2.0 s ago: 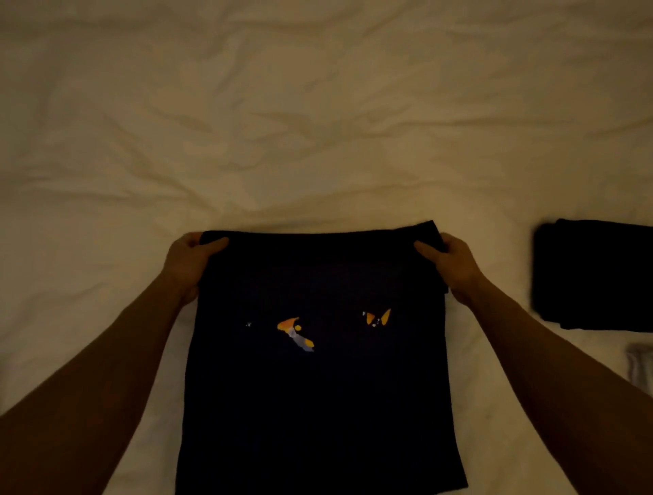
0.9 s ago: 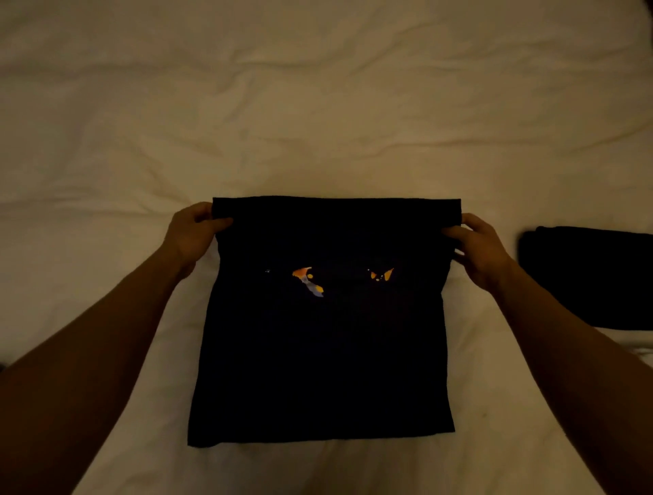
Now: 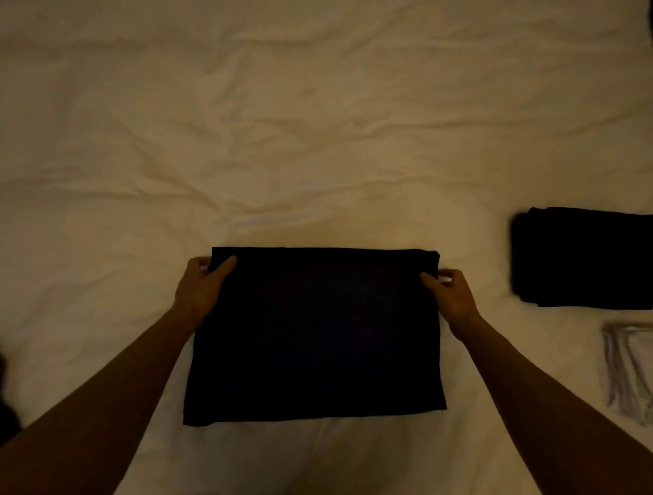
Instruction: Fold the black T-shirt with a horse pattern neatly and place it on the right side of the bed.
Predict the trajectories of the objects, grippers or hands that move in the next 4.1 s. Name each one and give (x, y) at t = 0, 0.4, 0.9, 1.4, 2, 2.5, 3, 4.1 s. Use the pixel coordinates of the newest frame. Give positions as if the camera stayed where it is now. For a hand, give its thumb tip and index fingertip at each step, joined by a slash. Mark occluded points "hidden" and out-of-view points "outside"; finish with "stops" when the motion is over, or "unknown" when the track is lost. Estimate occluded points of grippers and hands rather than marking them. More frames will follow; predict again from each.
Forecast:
black T-shirt with horse pattern: (319, 333) (319, 331) (319, 328) (320, 302) (320, 302) (318, 302) (318, 312) (319, 343)
left hand: (234, 256)/(218, 261) (215, 249)/(213, 255) (228, 250)/(227, 253) (248, 226)/(230, 207) (245, 252)/(232, 235) (230, 239)/(230, 230) (213, 263)/(213, 257) (223, 347)/(194, 341)
right hand: (421, 271)/(434, 273) (426, 260)/(426, 268) (423, 251)/(426, 250) (399, 227)/(419, 213) (400, 247)/(418, 230) (415, 241)/(423, 235) (437, 264)/(443, 257) (421, 345)/(444, 342)

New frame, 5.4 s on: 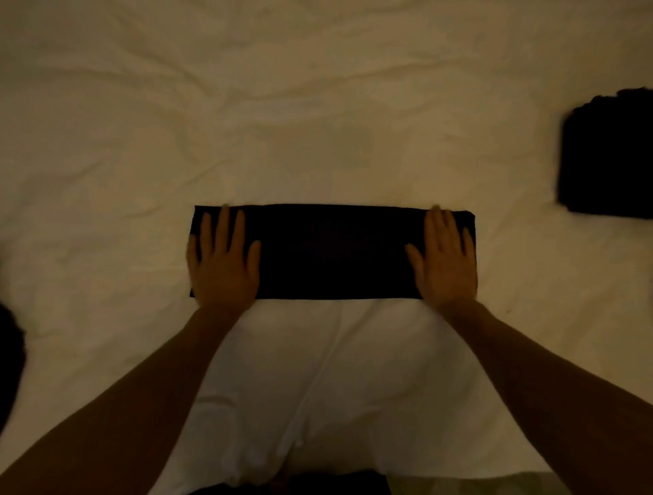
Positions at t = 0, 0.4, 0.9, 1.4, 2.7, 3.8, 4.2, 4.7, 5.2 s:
black T-shirt with horse pattern: (334, 252) (337, 254) (335, 255) (323, 255) (240, 258) (247, 264) (240, 264) (248, 261) (253, 274)
left hand: (254, 243)/(236, 216) (213, 220)/(207, 222) (211, 237)/(180, 226) (356, 251)/(356, 233) (244, 219)/(257, 217) (202, 238)/(210, 239) (198, 234)/(203, 247) (205, 220)/(208, 229) (228, 248)/(233, 244)
right hand: (412, 242)/(432, 215) (447, 232)/(464, 235) (461, 240)/(465, 239) (441, 243)/(447, 240) (285, 309)/(353, 272) (320, 305)/(321, 258) (298, 266)/(307, 231) (312, 239)/(336, 231) (319, 246)/(325, 254)

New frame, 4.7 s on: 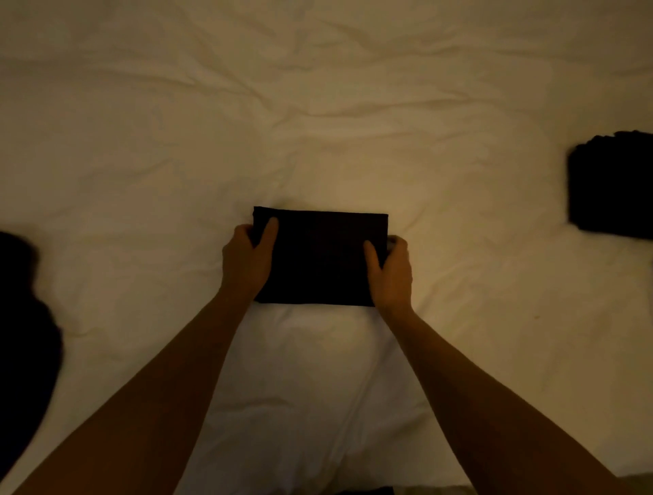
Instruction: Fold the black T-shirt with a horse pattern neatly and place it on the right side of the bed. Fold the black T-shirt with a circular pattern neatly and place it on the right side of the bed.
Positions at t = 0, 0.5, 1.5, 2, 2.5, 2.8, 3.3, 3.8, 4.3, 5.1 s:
black T-shirt with horse pattern: (320, 257) (320, 269) (553, 256) outside outside outside (595, 198) (595, 202) (614, 173) (614, 173)
left hand: (273, 219)/(265, 230) (295, 246)/(287, 246) outside outside outside outside outside/(649, 122) outside/(638, 131) outside (361, 426)/(364, 412)
right hand: (368, 242)/(384, 238) (373, 249)/(375, 259) outside outside outside outside outside outside outside (500, 378)/(513, 368)

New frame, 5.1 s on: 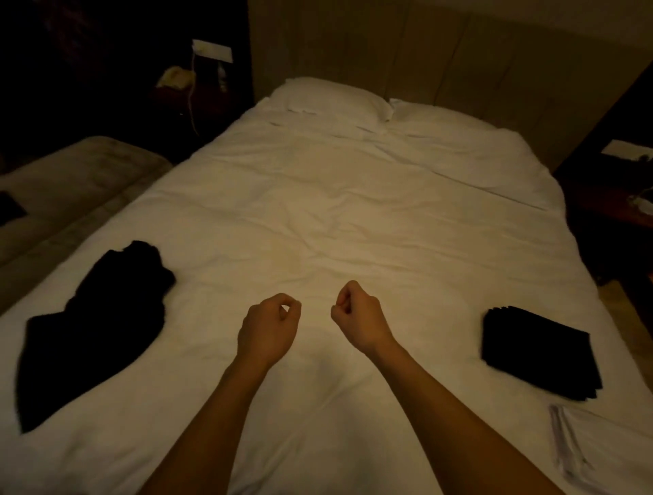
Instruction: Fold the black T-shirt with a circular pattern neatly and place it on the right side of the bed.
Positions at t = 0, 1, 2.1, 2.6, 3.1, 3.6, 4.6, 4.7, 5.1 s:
black T-shirt with circular pattern: (97, 327) (97, 327) (104, 322) (33, 301) (54, 279) (52, 203) (207, 175) (226, 185) (253, 194)
left hand: (296, 301)/(299, 308) (87, 338)/(84, 332) (109, 321)/(90, 320) (82, 285)/(84, 289) (94, 265)/(107, 255) (31, 116)/(47, 107) (214, 170)/(213, 129) (229, 176)/(238, 155) (214, 86)/(236, 87)
right hand: (336, 308)/(340, 306) (107, 329)/(110, 324) (142, 334)/(140, 339) (103, 284)/(93, 309) (96, 222)/(100, 237) (28, 65)/(78, 99) (199, 23)/(176, 15) (225, 20)/(204, 17) (325, 60)/(314, 73)

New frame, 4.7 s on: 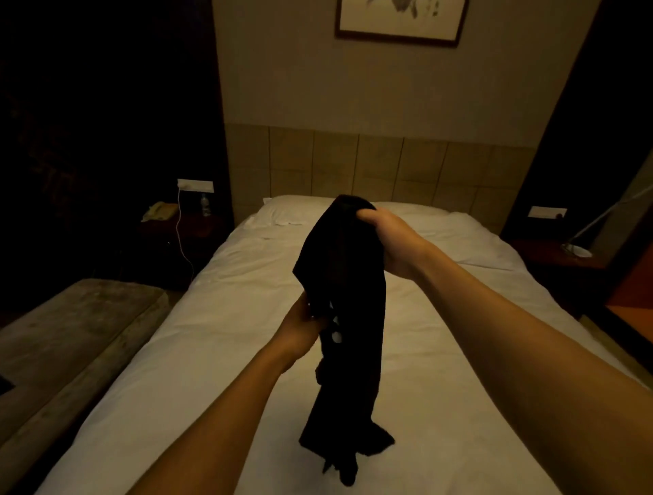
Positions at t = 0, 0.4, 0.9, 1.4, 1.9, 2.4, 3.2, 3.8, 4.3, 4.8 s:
black T-shirt with circular pattern: (349, 327) (374, 330) (364, 321) (396, 307) (384, 282) (381, 329) (398, 308) (447, 341) (621, 463) outside
left hand: (331, 315)/(333, 294) (320, 249)/(336, 247) (386, 233)/(378, 242) (363, 201)/(374, 203) (396, 226)/(374, 187) (369, 219)/(382, 223) (384, 249)/(393, 250) (339, 231)/(353, 234) (502, 8)/(550, 69) outside/(526, 316)
right hand: (351, 214)/(337, 215) (428, 230)/(407, 234) (381, 211)/(375, 213) (409, 219)/(396, 210) (439, 157)/(418, 148) (452, 236)/(437, 215) (438, 195)/(444, 198) outside/(645, 162) outside outside

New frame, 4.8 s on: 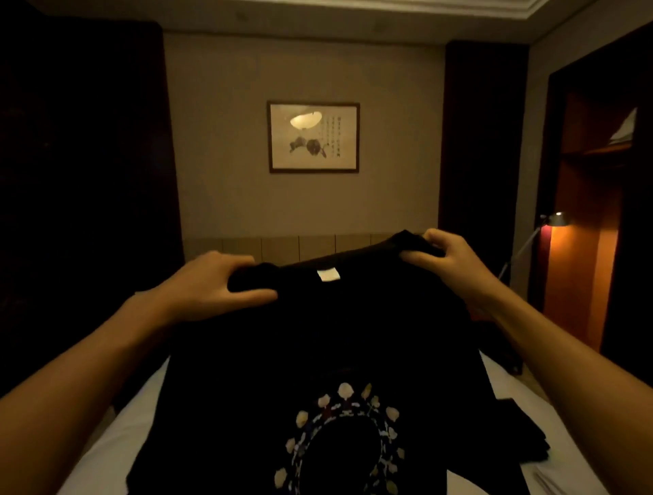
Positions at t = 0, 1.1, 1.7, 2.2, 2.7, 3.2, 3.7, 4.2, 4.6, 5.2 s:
black T-shirt with circular pattern: (329, 398) (324, 492) (327, 478) (328, 494) outside outside (304, 490) outside outside outside
left hand: (277, 291)/(263, 287) (282, 398)/(281, 408) (293, 395)/(293, 400) (293, 425)/(293, 426) (262, 452)/(265, 464) (246, 457)/(247, 468) (222, 459)/(212, 468) (208, 479)/(200, 484) (184, 490)/outside outside
right hand: (405, 252)/(409, 253) (385, 391)/(381, 392) (373, 395)/(374, 399) (363, 418)/(365, 425) (319, 428)/(323, 423) (265, 460)/(264, 460) (268, 453)/(270, 448) (267, 451)/(268, 448) (277, 448)/(283, 440) (268, 464)/(272, 462)

